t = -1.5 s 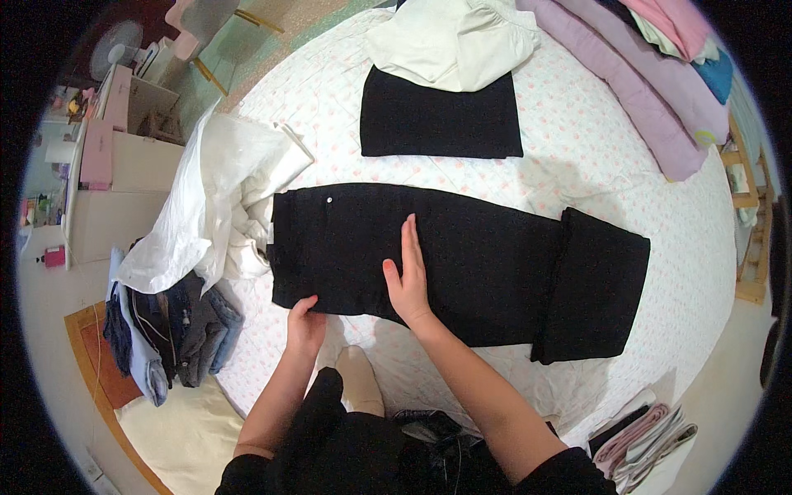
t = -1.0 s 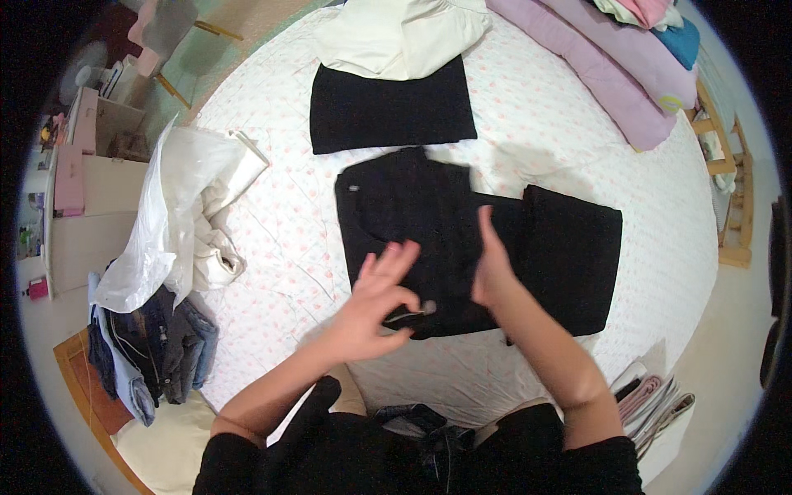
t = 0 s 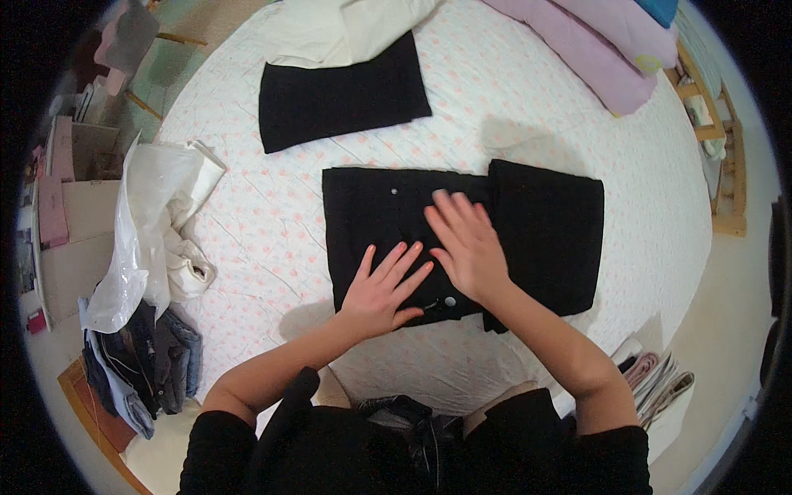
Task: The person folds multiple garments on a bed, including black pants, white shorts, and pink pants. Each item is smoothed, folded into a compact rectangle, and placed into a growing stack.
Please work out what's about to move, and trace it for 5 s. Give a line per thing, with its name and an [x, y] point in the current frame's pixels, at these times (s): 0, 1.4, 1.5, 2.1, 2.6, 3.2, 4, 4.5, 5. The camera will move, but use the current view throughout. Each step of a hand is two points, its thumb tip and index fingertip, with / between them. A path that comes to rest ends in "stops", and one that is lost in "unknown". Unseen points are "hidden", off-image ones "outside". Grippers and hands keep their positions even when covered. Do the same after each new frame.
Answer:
black jeans with silver button: [464, 245] [502, 244] [484, 245] [406, 245] [408, 251] [408, 251] [479, 290] [645, 490] outside
left hand: [418, 315]/[429, 267] [475, 281]/[496, 261] [467, 240]/[484, 235] [345, 216]/[349, 210] [387, 315]/[395, 273] [381, 212]/[383, 170] [381, 254]/[403, 250] [646, 446]/[637, 414] outside
right hand: [437, 254]/[433, 210] [603, 265]/[596, 261] [539, 305]/[551, 304] [354, 312]/[357, 299] [382, 242]/[352, 217] [439, 224]/[425, 189] [534, 294]/[538, 263] [660, 464]/[663, 434] outside

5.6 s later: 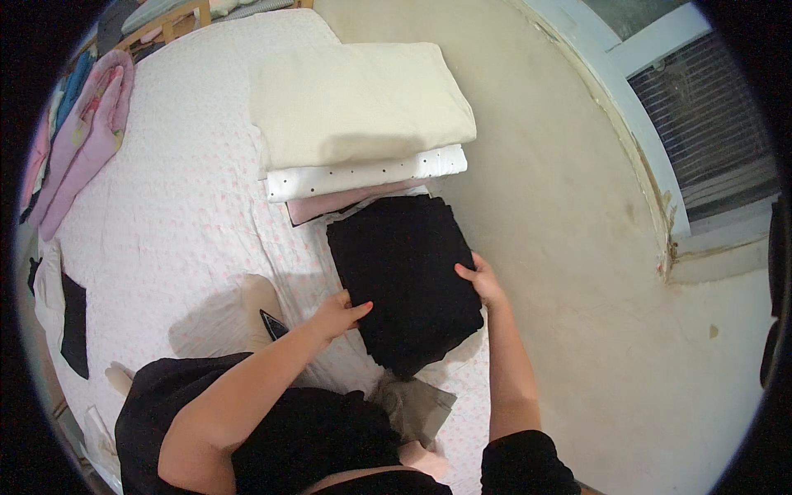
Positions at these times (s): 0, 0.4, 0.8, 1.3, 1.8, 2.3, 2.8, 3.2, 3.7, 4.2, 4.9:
white shorts: [49, 295] [49, 295] [49, 295] [49, 295] [49, 295] [49, 295] [49, 295] [49, 295] [47, 287] [85, 266] [81, 290]
black elastic-waist pants: [74, 324] [74, 324] [74, 324] [74, 324] [74, 324] [74, 324] [74, 324] [74, 324] [77, 291] [134, 259] [122, 292]
left hand: [372, 303]/[368, 301] [379, 296]/[374, 240] [404, 365]/[407, 316] [402, 362]/[410, 321] [367, 293]/[364, 255] [181, 270]/[184, 223] [116, 291]/[118, 276] [109, 311]/[92, 293] [85, 314]/[84, 313] [158, 295]/[150, 280] [84, 338]/[82, 328]
right hand: [452, 267]/[453, 252] [398, 251]/[414, 223] [415, 291]/[437, 265] [386, 252]/[402, 221] [355, 233]/[340, 220] [103, 243]/[116, 254] [78, 305]/[90, 296] [111, 307]/[101, 293] [115, 310]/[103, 296] [111, 245]/[108, 247] [123, 252]/[130, 261]

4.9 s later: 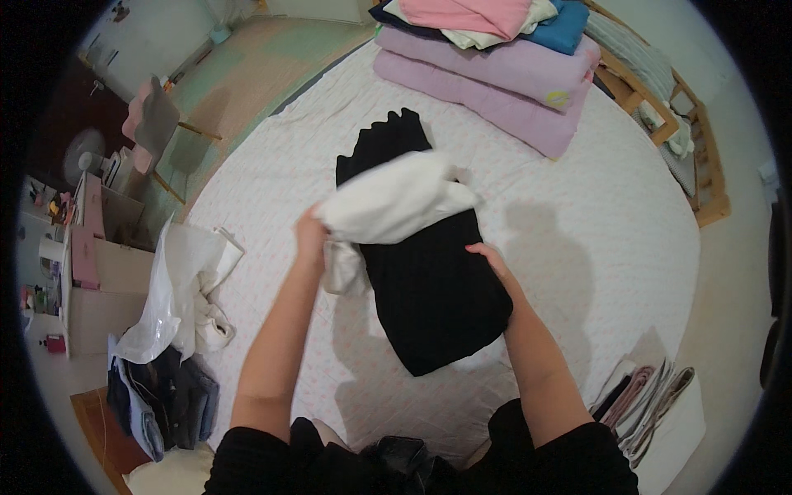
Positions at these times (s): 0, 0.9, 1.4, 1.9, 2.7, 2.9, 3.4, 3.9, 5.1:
white shorts: [390, 204] [258, 262] stops
black elastic-waist pants: [427, 272] [422, 246] [413, 254] [398, 256] [399, 283] [423, 277] [419, 245] [418, 245] [372, 333]
left hand: [321, 216]/[330, 204] [396, 251]/[362, 220] [381, 245]/[370, 225] [321, 229]/[344, 222] [349, 253]/[376, 243] [280, 224]/[313, 207] [214, 263]/[224, 246] [272, 251]/[286, 246] [283, 393]/[286, 373]
right hand: [467, 245]/[455, 250] [463, 242]/[449, 250] [451, 259]/[456, 231] [426, 337]/[401, 319] [418, 266]/[429, 244] [538, 206]/[530, 196] [606, 284]/[598, 278] [575, 273]/[566, 268] [380, 293]/[384, 277]

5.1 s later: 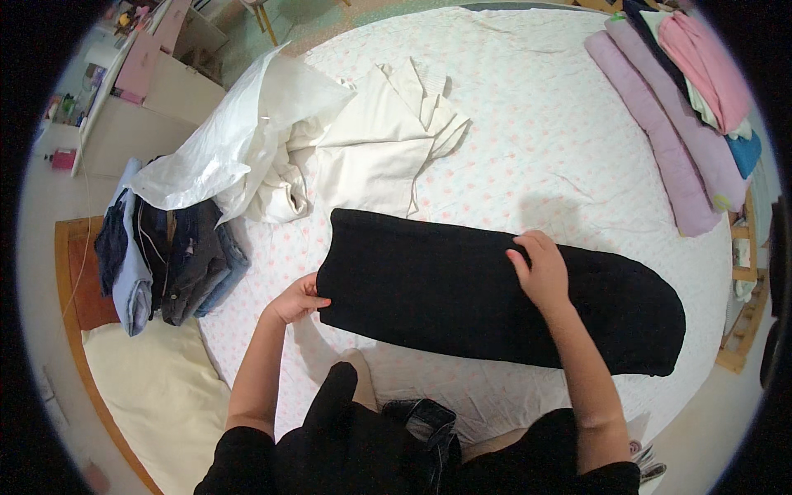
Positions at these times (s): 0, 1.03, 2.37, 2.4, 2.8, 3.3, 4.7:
left hand: [329, 304]/[340, 280] [327, 275]/[326, 255] [291, 357]/[294, 327] [292, 354]/[295, 326] [285, 346]/[285, 318] [304, 290]/[316, 284] [320, 238]/[323, 220]
right hand: [508, 255]/[519, 240] [500, 288]/[505, 276] [508, 322]/[510, 309] [508, 319]/[511, 306] [506, 313]/[512, 305] [540, 314]/[546, 311] [513, 255]/[516, 243]

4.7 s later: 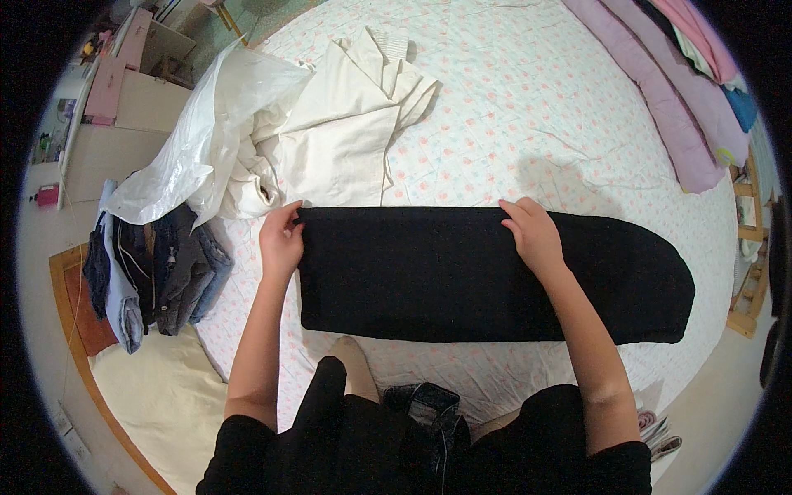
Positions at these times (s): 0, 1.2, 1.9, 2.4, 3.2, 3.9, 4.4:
black elastic-waist pants: [485, 275] [479, 261] [481, 261] [470, 277] [463, 275] [471, 279] [506, 281]
left hand: [300, 226]/[300, 208] [305, 279]/[297, 267] [310, 285]/[314, 280] [272, 291]/[261, 281] [282, 237]/[300, 218] [377, 240]/[391, 222] [467, 229]/[467, 214]
right hand: [504, 222]/[506, 209] [496, 202]/[497, 193] [447, 327]/[441, 319] [395, 343]/[392, 338] [415, 326]/[397, 306] [485, 284]/[479, 260] [573, 242]/[580, 239]

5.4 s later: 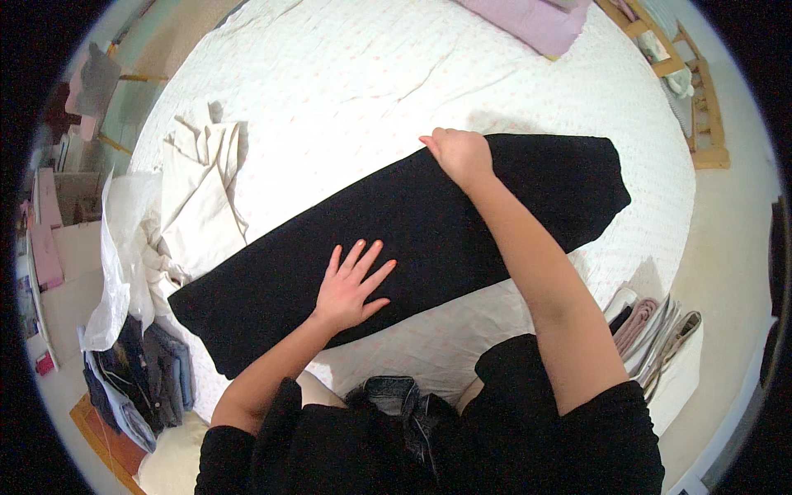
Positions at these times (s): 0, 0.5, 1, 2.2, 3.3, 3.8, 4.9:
black elastic-waist pants: [408, 238] [438, 223] [453, 211] [489, 208] [489, 207] [446, 209] [446, 209]
left hand: [385, 301]/[393, 262] [366, 301]/[384, 264] [435, 231]/[453, 193] [474, 174]/[472, 135] [477, 170]/[495, 141] [494, 265]/[516, 231] [474, 234]/[483, 199]
right hand: [423, 140]/[443, 146] [439, 171]/[454, 158] [446, 156]/[447, 143] [520, 151]/[543, 130] [594, 148]/[602, 139] [531, 191]/[546, 165] [519, 193]/[532, 167]

